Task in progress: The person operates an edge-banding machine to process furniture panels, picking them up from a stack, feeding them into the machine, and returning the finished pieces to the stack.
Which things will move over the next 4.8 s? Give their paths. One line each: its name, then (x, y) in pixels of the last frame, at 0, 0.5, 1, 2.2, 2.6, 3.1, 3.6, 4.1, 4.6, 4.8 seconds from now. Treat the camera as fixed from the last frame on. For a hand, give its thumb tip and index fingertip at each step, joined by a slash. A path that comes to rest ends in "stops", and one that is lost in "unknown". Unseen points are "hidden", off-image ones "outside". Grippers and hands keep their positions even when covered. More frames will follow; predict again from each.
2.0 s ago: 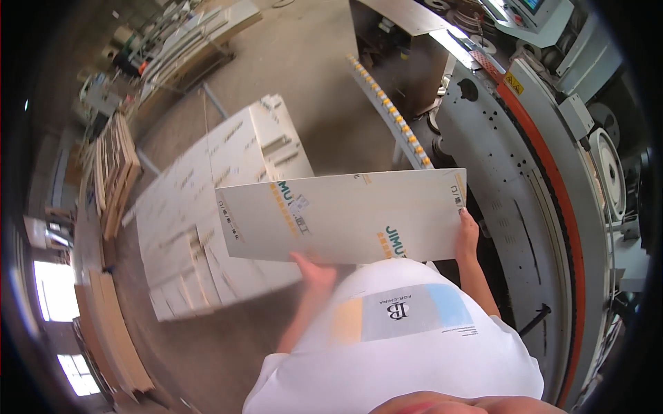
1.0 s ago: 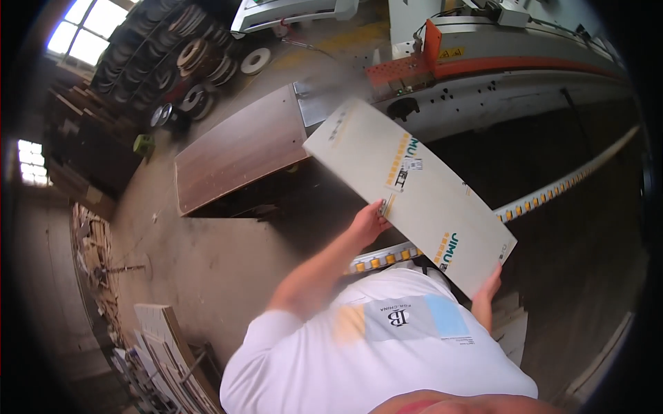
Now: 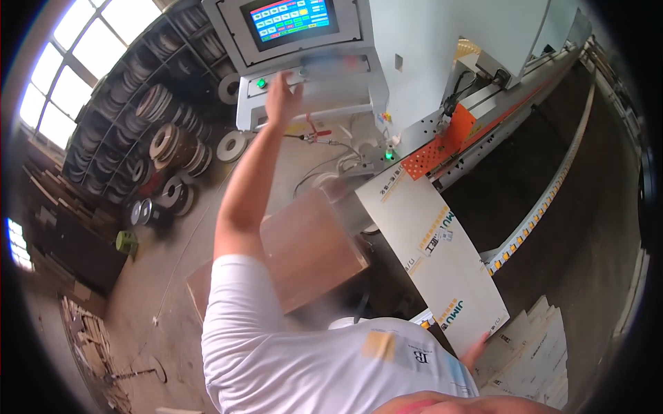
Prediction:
long narrow white panel: (437, 252) (446, 257) (446, 257) (468, 251) (513, 230) (506, 135) stops
left hand: (305, 87)/(297, 79) (289, 41)/(281, 33) (345, 66)/(344, 56) (412, 247)/(410, 233) (445, 223)/(442, 210) (438, 190)/(436, 180) (339, 46)/(333, 31) (337, 34)/(331, 22) (308, 55)/(300, 44) (303, 57)/(293, 45)
right hand: (486, 330)/(477, 325) (471, 351)/(472, 356) (465, 349)/(463, 350) (492, 317)/(483, 313) (517, 293)/(508, 293) (527, 294)/(518, 291) (457, 348)/(451, 351) (453, 333)/(444, 337) (450, 327)/(443, 332) (450, 326)/(444, 330)

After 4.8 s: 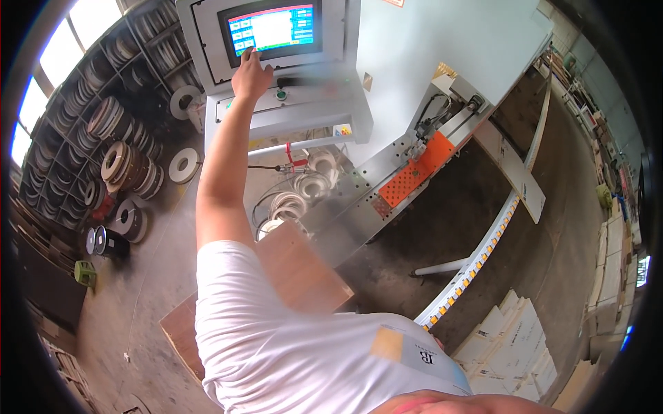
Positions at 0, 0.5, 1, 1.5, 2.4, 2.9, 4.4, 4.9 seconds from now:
wide white rectangular panel: hidden hidden hidden hidden (468, 405) (468, 405) (481, 405) (450, 355)
left hand: (268, 66)/(257, 51) (276, 62)/(266, 49) (284, 63)/(276, 49) (296, 66)/(290, 53) (403, 306)/(405, 305) (418, 357)/(417, 355) (470, 388)/(470, 385) (407, 370)/(412, 357)
right hand: (435, 333)/(429, 338) (432, 335)/(427, 339) (431, 336)/(428, 339) (429, 337)/(427, 340) (414, 354)/(408, 358) (395, 398)/(389, 398) outside (458, 399)/(451, 394)

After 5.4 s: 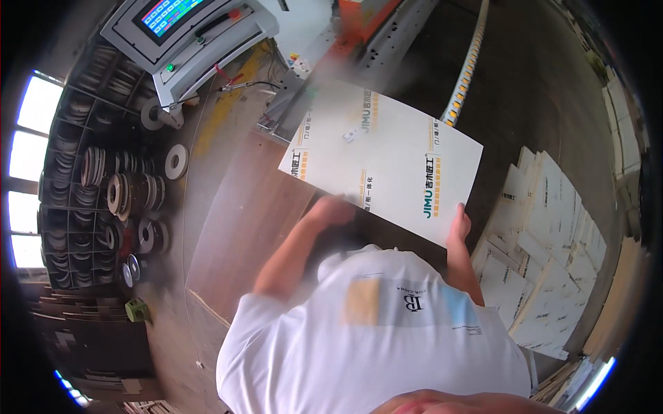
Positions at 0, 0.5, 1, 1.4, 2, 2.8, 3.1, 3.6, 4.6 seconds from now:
wide white rectangular panel: (383, 160) (369, 153) (379, 154) (386, 158) (402, 169) (392, 174) (391, 173) (394, 172) (379, 144)
long-nozzle air blow gun with hose: (228, 87) (216, 98) (172, 142) (276, 174) (346, 224) (335, 290) (267, 254) (348, 239) (289, 199)
left hand: (342, 199)/(347, 205) (227, 94)/(224, 96) (171, 130)/(172, 126) (278, 180)/(270, 179) (336, 234)/(332, 229) (319, 290)/(315, 281) (275, 256)/(272, 257) (342, 240)/(343, 240) (294, 205)/(292, 208)
right hand: (460, 202)/(450, 209) (462, 208)/(453, 206) (458, 221)/(450, 220) (453, 218)/(444, 219) (454, 227)/(442, 228) (453, 224)/(444, 225) (454, 222)/(445, 227) (461, 219)/(451, 225) (441, 203)/(435, 202)

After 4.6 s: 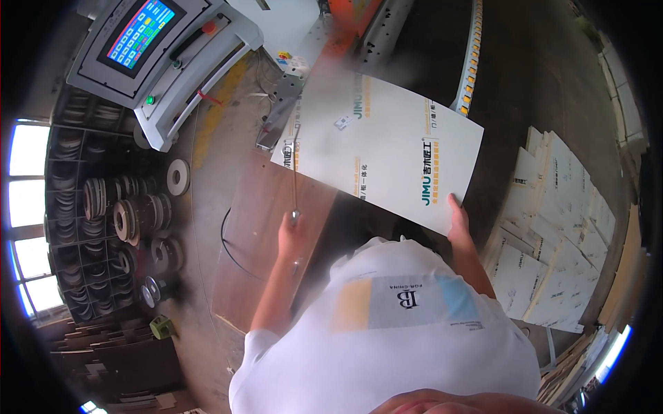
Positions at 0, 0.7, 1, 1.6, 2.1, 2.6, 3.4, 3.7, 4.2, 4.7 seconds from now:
wide white rectangular panel: (381, 147) (441, 83) (495, 104) stops
square white panel: (515, 277) (515, 277) (515, 277) (515, 277) (515, 277) (517, 282) (533, 273) (539, 231) (516, 232) (514, 272)
long-nozzle air blow gun with hose: (295, 212) (339, 234) (366, 227) (434, 269) (427, 252) (435, 255) (465, 210) (397, 235) (411, 315) (390, 347)
left hand: (301, 216)/(300, 219) (345, 243)/(340, 242) (356, 239)/(357, 228) (430, 277)/(428, 271) (422, 265)/(418, 264) (432, 265)/(429, 262) (460, 233)/(451, 228) (402, 252)/(392, 249) (408, 319)/(397, 321) (397, 347)/(399, 351)
right hand: (452, 195)/(444, 194) (464, 139)/(455, 144) (494, 187)/(486, 184) (462, 271)/(454, 270) (476, 275)/(469, 268) (496, 283)/(494, 279) (509, 316)/(511, 305) (529, 285)/(529, 272) (544, 274)/(538, 260) (547, 272)/(539, 263)

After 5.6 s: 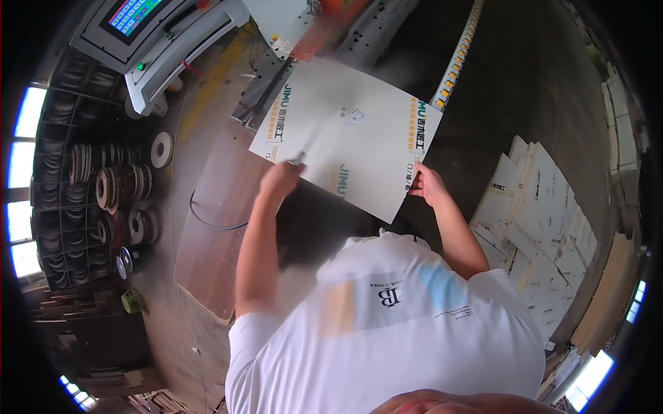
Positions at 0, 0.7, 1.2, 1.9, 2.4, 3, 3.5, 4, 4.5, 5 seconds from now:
square white panel: (347, 135) (346, 130) (361, 99) (453, 65) (453, 65) (453, 65) (453, 65) (453, 65) (453, 65) hidden
white panel with notched edge: (484, 228) (484, 228) (484, 228) (484, 228) (484, 228) (484, 228) (527, 300) (527, 322) (539, 331) (508, 231)
long-nozzle air blow gun with hose: (298, 158) (309, 202) (323, 174) (358, 161) (392, 250) (415, 292) (428, 302) (448, 308) (463, 317) (433, 242)
left hand: (302, 172)/(293, 177) (319, 204)/(322, 200) (339, 173)/(338, 167) (364, 169)/(355, 157) (345, 223)/(347, 227) (416, 304)/(406, 291) (425, 309)/(422, 309) (445, 316)/(440, 317) (458, 326)/(452, 327) (440, 252)/(443, 251)
right hand: (417, 162)/(408, 169) (415, 163)/(408, 165) (415, 146)/(411, 146) (467, 143)/(456, 138) (461, 300)/(456, 297) (480, 328)/(477, 326) (497, 334)/(489, 337) (503, 352)/(499, 347) (506, 377)/(508, 368) (498, 333)/(494, 315)

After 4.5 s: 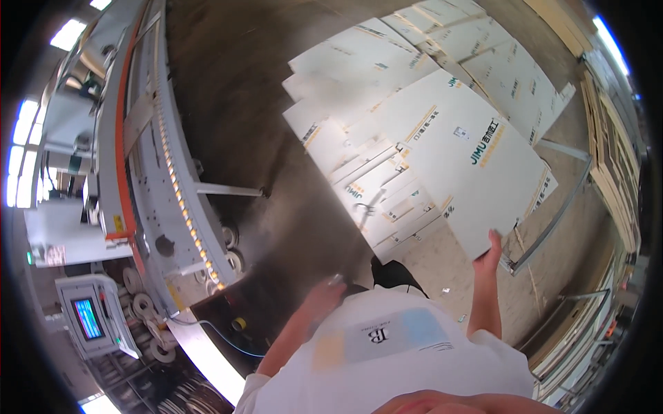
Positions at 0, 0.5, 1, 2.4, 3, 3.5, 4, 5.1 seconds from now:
white panel with notched edge: (461, 155) (267, 203) (202, 271) (206, 256) (208, 251) (206, 254) (202, 255) (201, 255)
long-nozzle air blow gun with hose: (337, 277) (217, 296) (204, 326) (206, 347) (244, 356) (248, 356) (213, 349) (220, 340)
left hand: (342, 287)/(338, 293) (221, 299)/(231, 290) (208, 322)/(213, 319) (209, 345)/(216, 350) (243, 361)/(246, 365) (247, 363)/(250, 362) (213, 344)/(221, 347) (222, 338)/(230, 344)
right hand: (492, 231)/(487, 218) (350, 269)/(336, 256) (241, 263)/(242, 262) (228, 241)/(237, 243) (228, 235)/(238, 235) (233, 241)/(245, 241) (228, 245)/(241, 249) (239, 260)/(249, 259)

